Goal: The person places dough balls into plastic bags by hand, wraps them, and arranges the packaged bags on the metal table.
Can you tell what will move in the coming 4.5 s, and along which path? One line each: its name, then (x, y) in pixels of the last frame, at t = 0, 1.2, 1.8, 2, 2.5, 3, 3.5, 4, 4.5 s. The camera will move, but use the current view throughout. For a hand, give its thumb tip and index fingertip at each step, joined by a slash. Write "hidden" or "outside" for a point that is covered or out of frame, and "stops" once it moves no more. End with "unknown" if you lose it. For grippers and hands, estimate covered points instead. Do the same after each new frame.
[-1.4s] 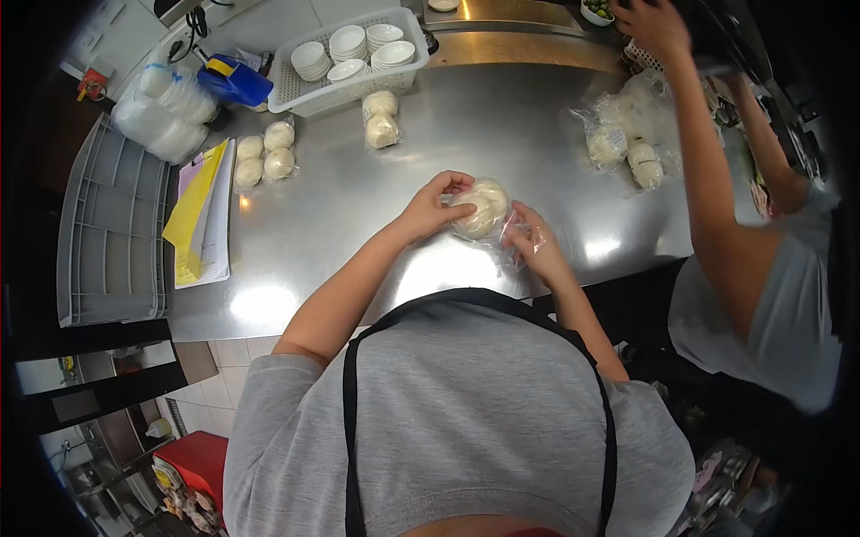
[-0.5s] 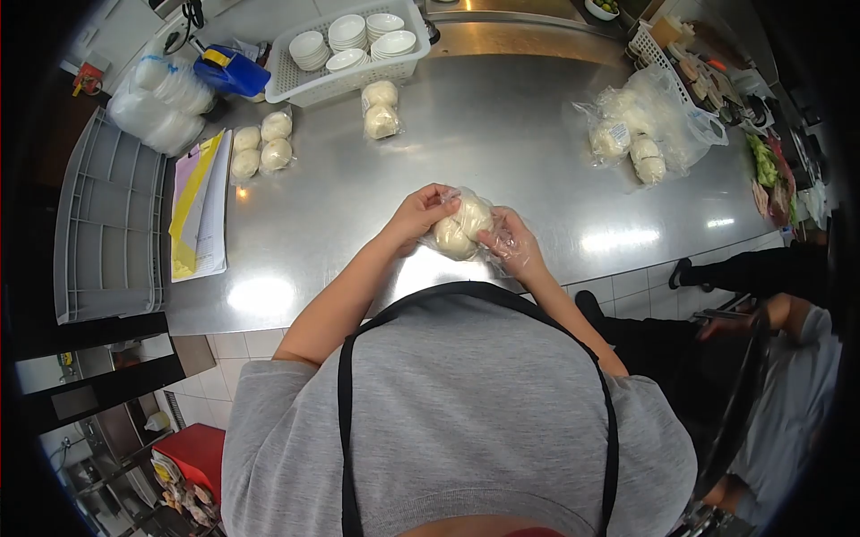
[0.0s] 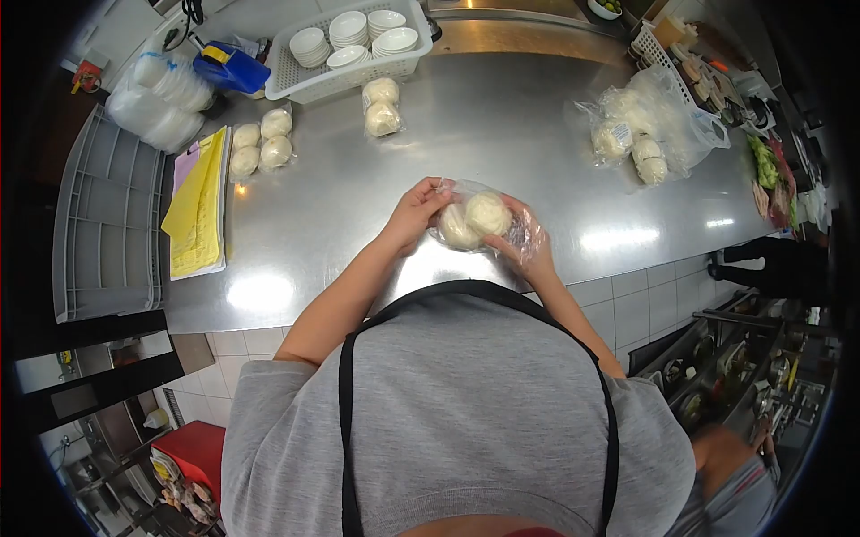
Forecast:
clear bag of two dough balls: (474, 220) (487, 203) (503, 201) (508, 204) (499, 204) (500, 206) (478, 189) (457, 190) (443, 188)
left hand: (450, 192)/(458, 186) (460, 226)/(457, 184) (465, 210)/(469, 160) (476, 213)/(483, 171) (465, 190)/(463, 153) (505, 213)/(514, 177) (497, 242)/(504, 228) (490, 243)/(498, 233) (490, 242)/(496, 232)
right hand: (485, 238)/(503, 200) (503, 222)/(515, 189) (528, 231)/(538, 199) (533, 237)/(543, 208) (520, 240)/(524, 200) (507, 227)/(511, 190) (514, 225)/(505, 211) (501, 219)/(485, 207) (470, 231)/(462, 203)

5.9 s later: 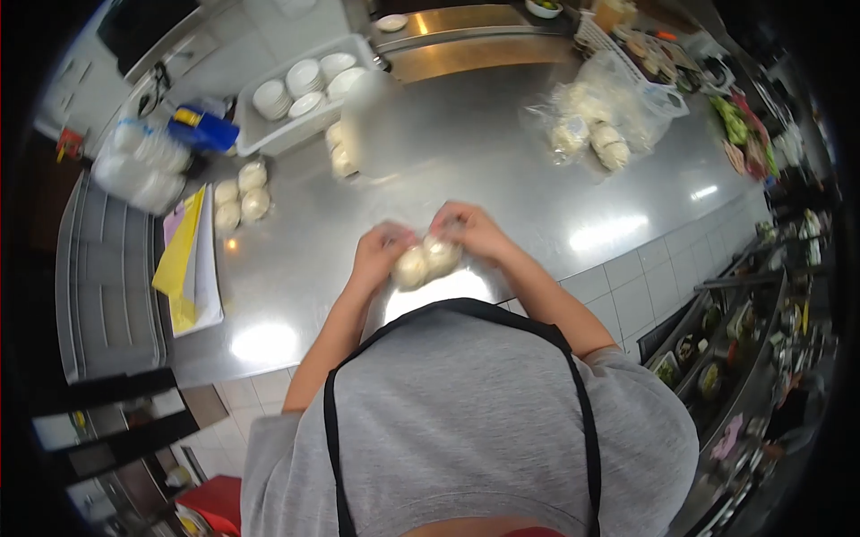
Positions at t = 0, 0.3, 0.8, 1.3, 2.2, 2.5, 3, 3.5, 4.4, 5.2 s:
clear bag of two dough balls: (425, 260) (421, 184) (424, 196) (424, 202) (387, 205) (285, 194) (220, 229) (221, 223) (269, 240) (310, 157)
left hand: (411, 242)/(409, 236) (402, 217)/(414, 201) (402, 241)/(405, 232) (404, 237)/(404, 227) (345, 206)/(348, 200) (257, 225)/(246, 194) (188, 256)/(184, 258) (188, 248)/(186, 250) (234, 256)/(229, 250) (342, 197)/(340, 181)
right hand: (434, 237)/(434, 230) (453, 208)/(444, 199) (461, 235)/(455, 224) (461, 230)/(460, 220) (388, 201)/(406, 196) (281, 192)/(300, 176) (188, 123)/(203, 120) (207, 121)/(212, 129) (256, 248)/(259, 224) (588, 144)/(614, 131)

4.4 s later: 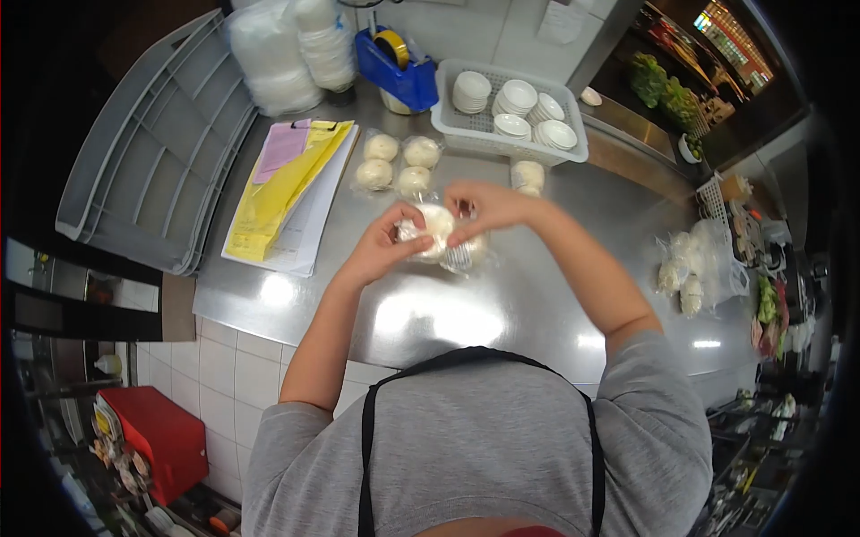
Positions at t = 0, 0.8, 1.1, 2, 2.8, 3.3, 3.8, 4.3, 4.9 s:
clear bag of two dough balls: (441, 236) (503, 179) stops
clear bag of two dough balls: (528, 180) (528, 180) (528, 180) (528, 180) (528, 180) (528, 180) (533, 188) (547, 256) (460, 266)
clear labelled bag of two dough balls: (671, 275) (671, 275) (671, 278) (584, 298) (610, 306) (615, 315) (579, 295) (576, 300) (573, 303)
left hand: (431, 241)/(423, 229) (533, 242)/(542, 229) (584, 284)/(594, 272) (601, 297)/(590, 280) (625, 282)/(603, 293) (642, 307)/(621, 312) (531, 215)/(538, 185) (534, 285)/(538, 254) (537, 312)/(546, 267)
right hand: (454, 246)/(458, 220) (689, 293)/(707, 292) (673, 269)/(686, 257) (594, 320)/(611, 281) (658, 319)/(656, 315) (621, 327)/(615, 314) (588, 324)/(601, 288) (594, 313)/(601, 288) (582, 323)/(591, 289)

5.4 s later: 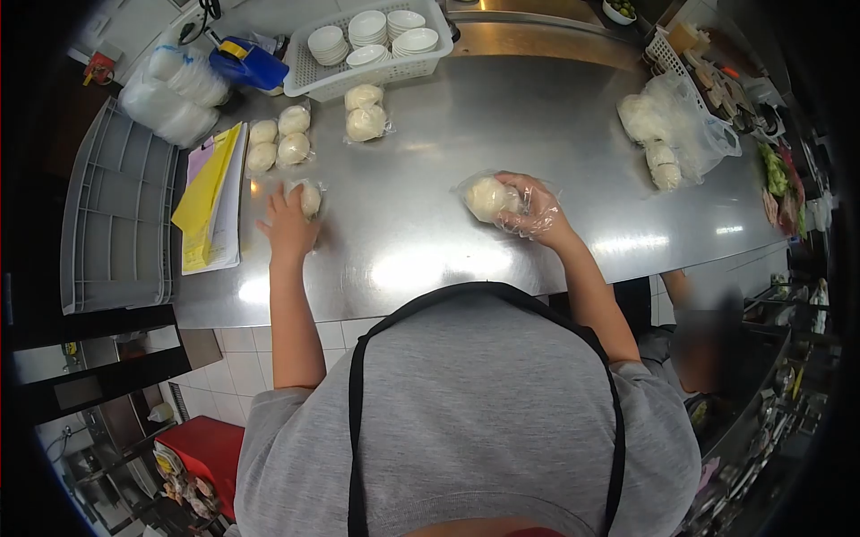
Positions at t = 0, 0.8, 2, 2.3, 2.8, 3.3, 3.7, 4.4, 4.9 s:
clear bag of two dough balls: (364, 113) (364, 113) (364, 113) (364, 113) (353, 136) (270, 215) stops
clear bag of two dough balls: (305, 209) (305, 217) (305, 216) (376, 181) (398, 171) (398, 171) (371, 113) (353, 120) (353, 120)
clear labelled bag of two dough balls: (490, 200) (501, 232) (501, 218) (499, 217) (499, 218) (499, 218) (497, 219) (487, 217) (491, 210)
left hand: (317, 223)/(300, 188) (488, 244)/(482, 218) (319, 199)/(288, 173) (391, 158)/(360, 127) (364, 145)/(343, 110) (394, 182)/(375, 143) (388, 125)/(384, 100) (499, 214)/(487, 184) (477, 185)/(466, 171)
right hand: (494, 218)/(501, 180) (521, 241)/(520, 222) (517, 221)/(521, 190) (513, 222)/(518, 189) (514, 222)/(519, 190) (517, 224)/(517, 188) (513, 221)/(518, 189) (505, 216)/(504, 196) (499, 240)/(496, 216)

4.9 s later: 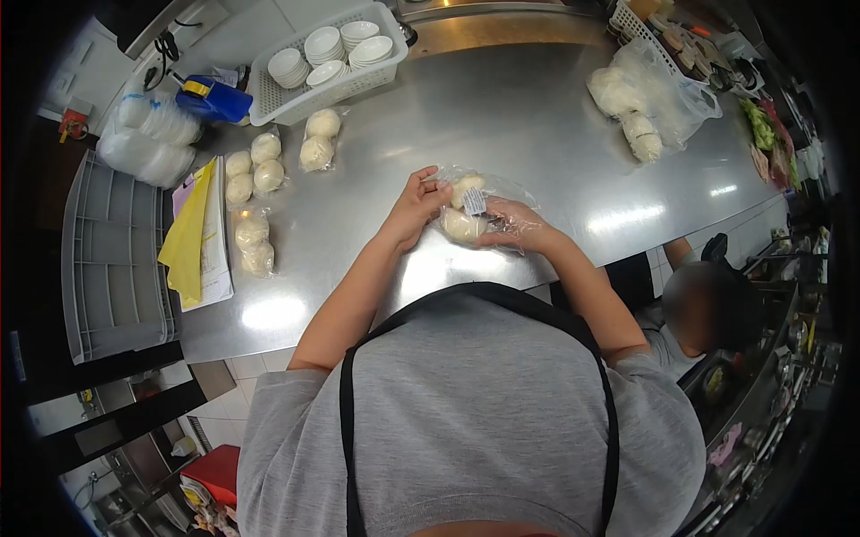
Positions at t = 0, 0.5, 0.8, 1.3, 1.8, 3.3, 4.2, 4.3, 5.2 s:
clear labelled bag of two dough balls: (466, 209) (483, 220) (496, 234) (476, 220) (479, 229) (455, 185) (429, 201) (437, 210) (445, 141)
left hand: (448, 187)/(437, 174) (449, 205)/(429, 172) (469, 229)/(449, 178) (466, 226)/(439, 170) (504, 218)/(509, 197) (467, 233)/(457, 192) (459, 181)/(439, 167) (448, 180)/(418, 180) (429, 169)/(430, 161)
right hand: (477, 239)/(472, 215) (502, 243)/(491, 207) (518, 247)/(509, 228) (501, 227)/(491, 214) (474, 218)/(469, 200) (456, 200)/(458, 183) (539, 192)/(542, 194) (537, 201)/(536, 203) (481, 161)/(478, 150)

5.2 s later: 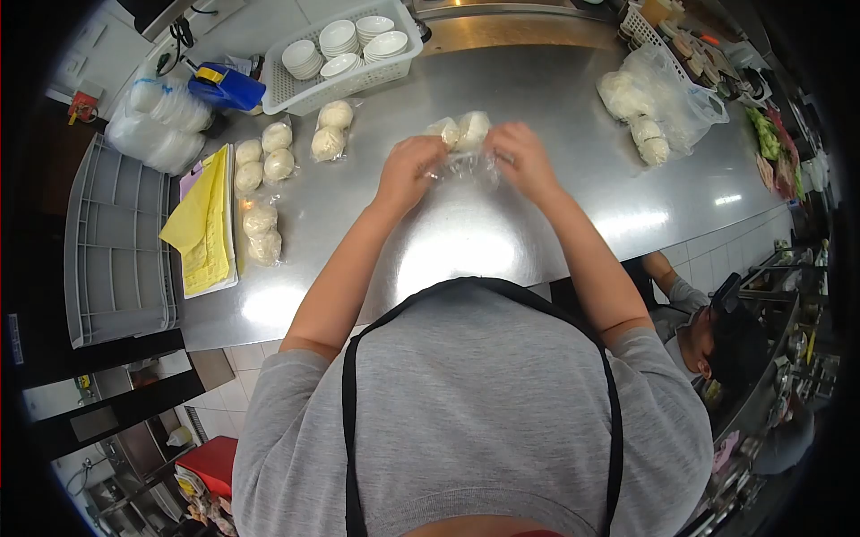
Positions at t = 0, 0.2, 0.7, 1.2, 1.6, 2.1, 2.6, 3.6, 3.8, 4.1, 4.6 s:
clear labelled bag of two dough balls: (458, 136) (457, 155) (456, 153) (457, 157) (459, 157) (452, 162) (351, 167) (236, 208) (230, 200) (246, 204) (355, 202)
left hand: (441, 162)/(443, 154) (435, 200)/(439, 191) (427, 215)/(434, 193) (426, 192)/(423, 190) (438, 197)/(436, 189) (432, 159)/(419, 156) (340, 173)/(328, 162) (222, 217)/(223, 218) (215, 213)/(218, 214) (231, 203)/(233, 207) (349, 199)/(345, 190)
right hand: (493, 156)/(490, 145) (488, 207)/(482, 195) (493, 219)/(489, 202) (494, 191)/(495, 186) (490, 197)/(493, 191) (475, 164)/(491, 174) (385, 137)/(382, 134) (228, 76)/(232, 81) (235, 97)/(236, 106) (210, 195)/(223, 178) (387, 195)/(408, 166)

